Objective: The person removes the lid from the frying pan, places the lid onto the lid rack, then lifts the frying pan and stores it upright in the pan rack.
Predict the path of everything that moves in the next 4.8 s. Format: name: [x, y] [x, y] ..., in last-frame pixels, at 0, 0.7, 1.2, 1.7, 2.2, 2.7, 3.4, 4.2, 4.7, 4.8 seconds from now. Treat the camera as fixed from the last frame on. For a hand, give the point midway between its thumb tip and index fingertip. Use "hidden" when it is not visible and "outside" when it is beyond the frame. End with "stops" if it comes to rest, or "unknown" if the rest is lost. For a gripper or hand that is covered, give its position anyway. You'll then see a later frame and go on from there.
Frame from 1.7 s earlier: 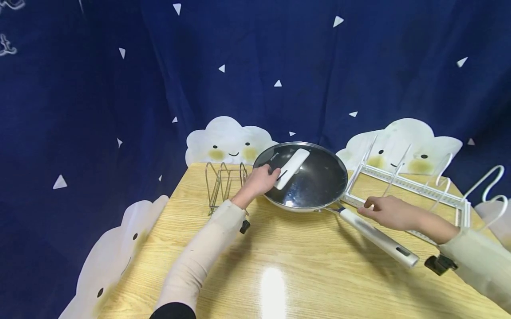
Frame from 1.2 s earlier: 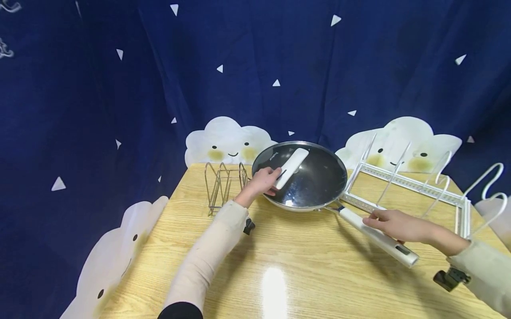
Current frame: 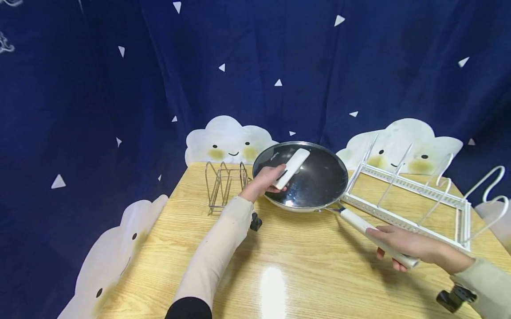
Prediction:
glass lid with white handle: [300, 174] [301, 174] [301, 174] [301, 174] [300, 173] [302, 170] [297, 158] [277, 148] [261, 143] [256, 140]
left hand: [288, 171] [293, 177] [293, 178] [293, 178] [294, 179] [294, 177] [290, 171] [272, 167] [260, 168] [258, 168]
right hand: [370, 236] [371, 236] [373, 237] [372, 237] [371, 237] [371, 238] [372, 235] [376, 222] [366, 198] [361, 196]

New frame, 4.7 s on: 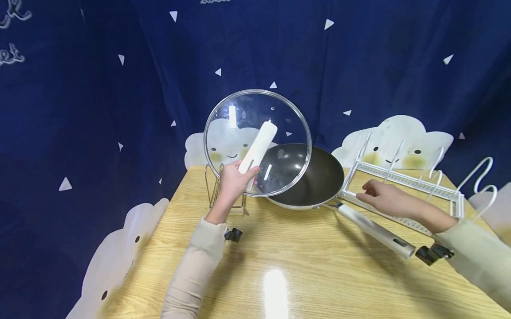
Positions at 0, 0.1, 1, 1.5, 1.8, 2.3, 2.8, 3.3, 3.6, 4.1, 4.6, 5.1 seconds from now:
glass lid with white handle: [258, 143] [253, 140] [229, 131] [214, 125] [204, 122] [196, 125] [190, 126] [189, 129] [191, 133] [199, 139] [205, 146] [208, 153]
left hand: [258, 167] [255, 167] [240, 160] [230, 157] [224, 157] [218, 160] [214, 161] [212, 164] [213, 166] [216, 169] [219, 172] [221, 177]
right hand: [360, 192] [356, 191] [314, 185] [293, 190] [279, 189] [262, 187] [247, 183] [243, 179] [240, 182] [242, 184] stops

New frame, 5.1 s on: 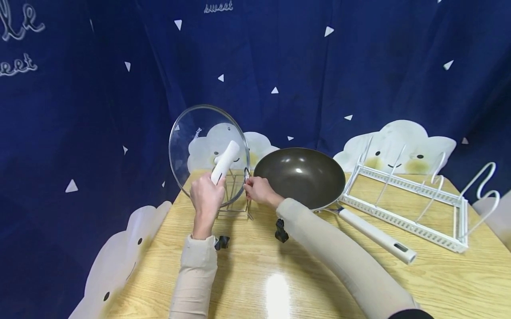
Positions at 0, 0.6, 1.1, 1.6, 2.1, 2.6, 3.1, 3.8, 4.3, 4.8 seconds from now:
glass lid with white handle: [210, 157] [214, 163] [215, 164] stops
left hand: [222, 180] [225, 184] [226, 183] [226, 182] [226, 183] [227, 185] [227, 184] [228, 182] [225, 176] [238, 168]
right hand: [246, 188] [247, 187] [247, 187] [248, 187] [247, 188] [247, 188] [247, 188] [248, 186] [250, 186] [271, 181]

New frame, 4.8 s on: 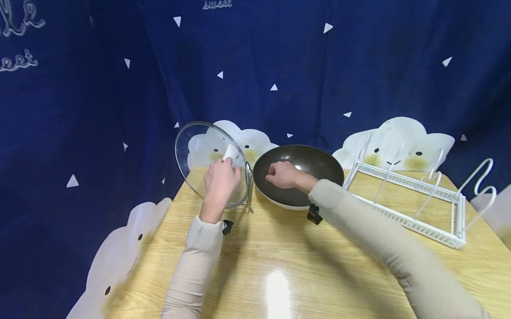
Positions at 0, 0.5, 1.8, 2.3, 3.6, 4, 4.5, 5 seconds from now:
left hand: [238, 165] [268, 177] [341, 218] [349, 211] [344, 210] [341, 213] [338, 215] [334, 216]
right hand: [270, 178] [308, 188] [374, 234] [370, 231] [357, 238] [348, 242] [337, 245] [328, 245]

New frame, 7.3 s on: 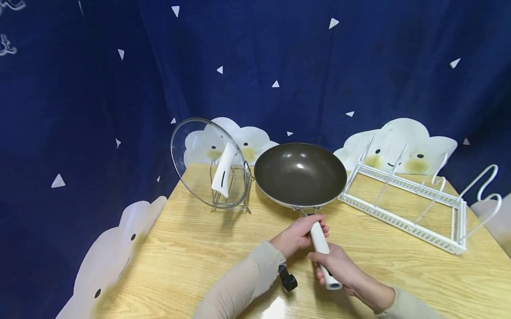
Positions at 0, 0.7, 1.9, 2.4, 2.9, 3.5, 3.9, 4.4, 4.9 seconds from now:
white frying pan with dark interior: [301, 176] [302, 170] [301, 149] [297, 144] [300, 136] [315, 121] [330, 109] [348, 108] [370, 109]
left hand: [327, 219] [329, 216] [329, 205] [328, 208] [330, 208] [336, 208] [344, 207] [353, 210] [362, 212]
right hand: [312, 255] [315, 254] [319, 254] [318, 256] [316, 251] [314, 250] [318, 251] [323, 251] [327, 248]

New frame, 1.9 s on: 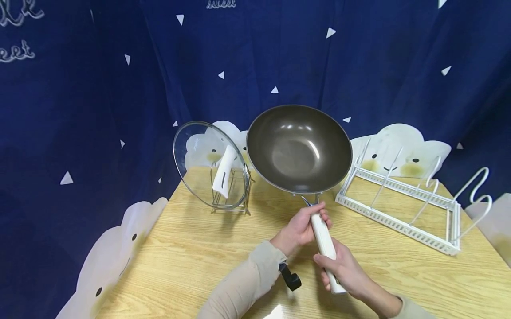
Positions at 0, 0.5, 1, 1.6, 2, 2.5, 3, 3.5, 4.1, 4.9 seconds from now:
white frying pan with dark interior: [299, 151] [295, 146] [298, 138] [313, 124] [327, 113] [344, 111] [365, 112] [377, 117] [386, 125] [395, 133]
left hand: [326, 205] [325, 207] [327, 208] [333, 208] [341, 207] [350, 210] [358, 211] [364, 216] [372, 219] [381, 222]
right hand: [316, 252] [316, 254] [313, 250] [312, 249] [315, 249] [320, 249] [324, 247] [330, 248] [338, 250] [348, 253]

